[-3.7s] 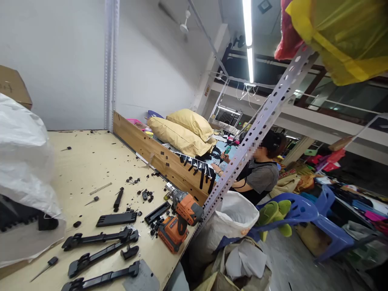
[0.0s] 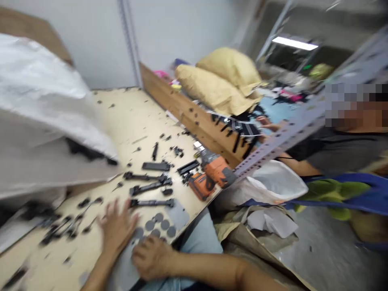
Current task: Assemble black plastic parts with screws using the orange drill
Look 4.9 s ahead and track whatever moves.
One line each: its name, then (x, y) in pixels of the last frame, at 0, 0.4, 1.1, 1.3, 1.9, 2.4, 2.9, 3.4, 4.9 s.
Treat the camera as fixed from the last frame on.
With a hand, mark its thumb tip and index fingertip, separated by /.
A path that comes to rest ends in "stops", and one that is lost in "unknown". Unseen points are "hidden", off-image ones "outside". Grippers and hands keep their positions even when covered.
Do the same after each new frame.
orange cordless drill: (211, 172) (211, 172) (211, 172) (211, 172) (211, 172) (211, 172) (214, 168) hidden (178, 184)
black slotted flat plate: (156, 167) (156, 167) (156, 167) (156, 167) (145, 166) (148, 167) (151, 167) hidden hidden
black plastic linkage arm: (144, 177) (144, 177) (144, 177) (144, 177) (144, 177) (144, 177) (143, 165) (127, 172) (121, 177)
black plastic linkage arm: (149, 187) (149, 187) (133, 178) (136, 181) (136, 181) (136, 181) (148, 189) (137, 197) (122, 202)
black plastic linkage arm: (152, 203) (159, 188) (149, 181) (120, 208) stops
black textured strip: hidden hidden hidden hidden hidden hidden hidden (210, 172) (192, 189)
black textured strip: hidden hidden hidden hidden hidden hidden hidden (216, 172) (197, 188)
left hand: (138, 211)/(130, 198) (148, 188)/(134, 174) (91, 229)/(81, 218) (87, 227)/(74, 218) (86, 228)/(72, 219) (86, 230)/(67, 222) (156, 178)/(152, 168) (127, 190)/(130, 188) (162, 197)/(163, 191)
right hand: (136, 274)/(137, 262) (141, 247)/(138, 237) (144, 176)/(148, 171) (159, 151)/(163, 146) (159, 171)/(156, 166) (163, 200)/(160, 193) (203, 182)/(201, 177) unknown

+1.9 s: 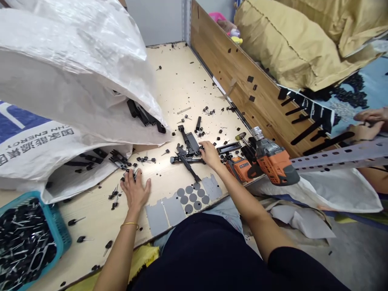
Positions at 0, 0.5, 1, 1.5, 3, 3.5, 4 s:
orange cordless drill: (268, 160) (268, 160) (271, 166) hidden (229, 173) (233, 172) (233, 172)
black plastic linkage arm: (185, 138) (185, 138) (186, 139) (172, 143) (169, 146) stops
black plastic linkage arm: (185, 159) (185, 159) (193, 165) (183, 167) (170, 167) stops
black textured strip: hidden hidden hidden (251, 161) (231, 173) (238, 181) (238, 181)
black textured strip: hidden hidden hidden (259, 162) (235, 174) (242, 178) (242, 178)
left hand: (148, 179)/(138, 170) (148, 180)/(137, 171) (197, 154)/(194, 144) (175, 159)/(176, 157) (206, 176)/(205, 170) unknown
right hand: (202, 149)/(198, 143) (205, 177)/(202, 169) (250, 174)/(244, 165) unknown

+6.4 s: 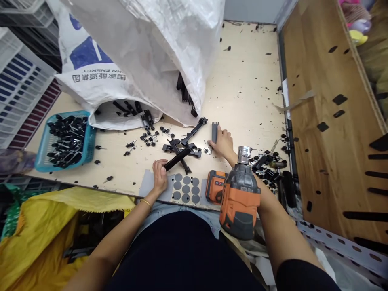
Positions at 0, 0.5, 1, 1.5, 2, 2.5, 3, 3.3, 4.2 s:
black slotted flat plate: (215, 133) (201, 139) (240, 140) (233, 135) (254, 137) (233, 143) (213, 138) stops
black plastic linkage arm: (194, 131) (194, 131) (187, 133) (178, 128) (174, 133) stops
black plastic linkage arm: (184, 150) (184, 150) (174, 143) (159, 147) stops
black plastic linkage arm: (181, 158) (181, 158) (171, 153) (167, 155) stops
long black plastic channel: (177, 158) (156, 143) (142, 151) stops
left hand: (162, 168)/(167, 166) (169, 161)/(164, 150) (181, 146)/(180, 137) (181, 134)/(177, 124) (219, 131)/(213, 119) (230, 154)/(230, 141) (239, 175)/(246, 160) (251, 176)/(258, 161) (246, 184)/(257, 175)
right hand: (216, 139)/(221, 127) (199, 144)/(205, 131) (228, 149)/(234, 135) (229, 141)/(233, 129) (247, 142)/(257, 133) (240, 148)/(243, 145) (269, 177)/(264, 171) (258, 198)/(259, 195) (278, 188)/(281, 182)

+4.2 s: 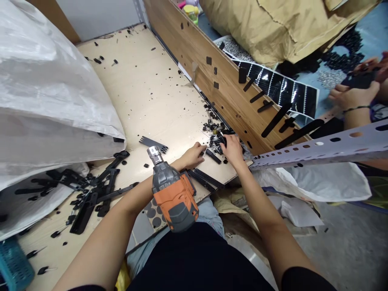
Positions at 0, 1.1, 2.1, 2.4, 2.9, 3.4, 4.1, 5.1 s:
black slotted flat plate: (153, 144) (153, 144) (153, 144) (153, 144) (148, 142) (138, 149) stops
left hand: (202, 160)/(206, 146) (206, 154)/(207, 144) (199, 139)/(199, 125) (208, 148)/(213, 138) (174, 159)/(174, 147) (159, 165)/(156, 153) (158, 163)/(154, 151) (159, 162)/(154, 151)
right hand: (222, 145)/(223, 138) (213, 128)/(211, 125) (197, 156)/(196, 154) (205, 155)/(207, 148) (190, 141)/(192, 128) (195, 122)/(199, 118) (175, 109)/(175, 98) (195, 121)/(207, 114)

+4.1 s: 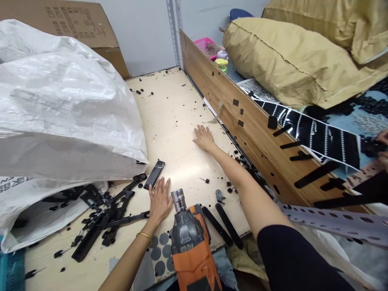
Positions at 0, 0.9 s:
right hand: (195, 139)/(196, 129) (213, 153)/(226, 147)

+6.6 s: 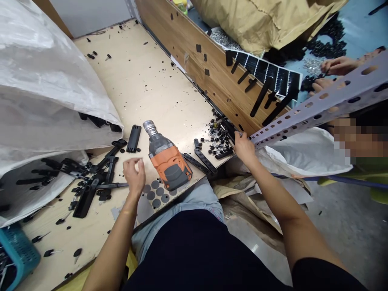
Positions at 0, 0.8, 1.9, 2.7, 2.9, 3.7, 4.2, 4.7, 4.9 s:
small mallet with black bar: (230, 131) (230, 131) (231, 132) (230, 130) (234, 125) (251, 151) (248, 159) stops
right hand: (240, 143)/(237, 134) (235, 140)/(234, 134) (238, 149)/(239, 136) (235, 142)/(240, 137) (238, 138)/(244, 132) (248, 165)/(252, 162) (246, 172)/(249, 169) stops

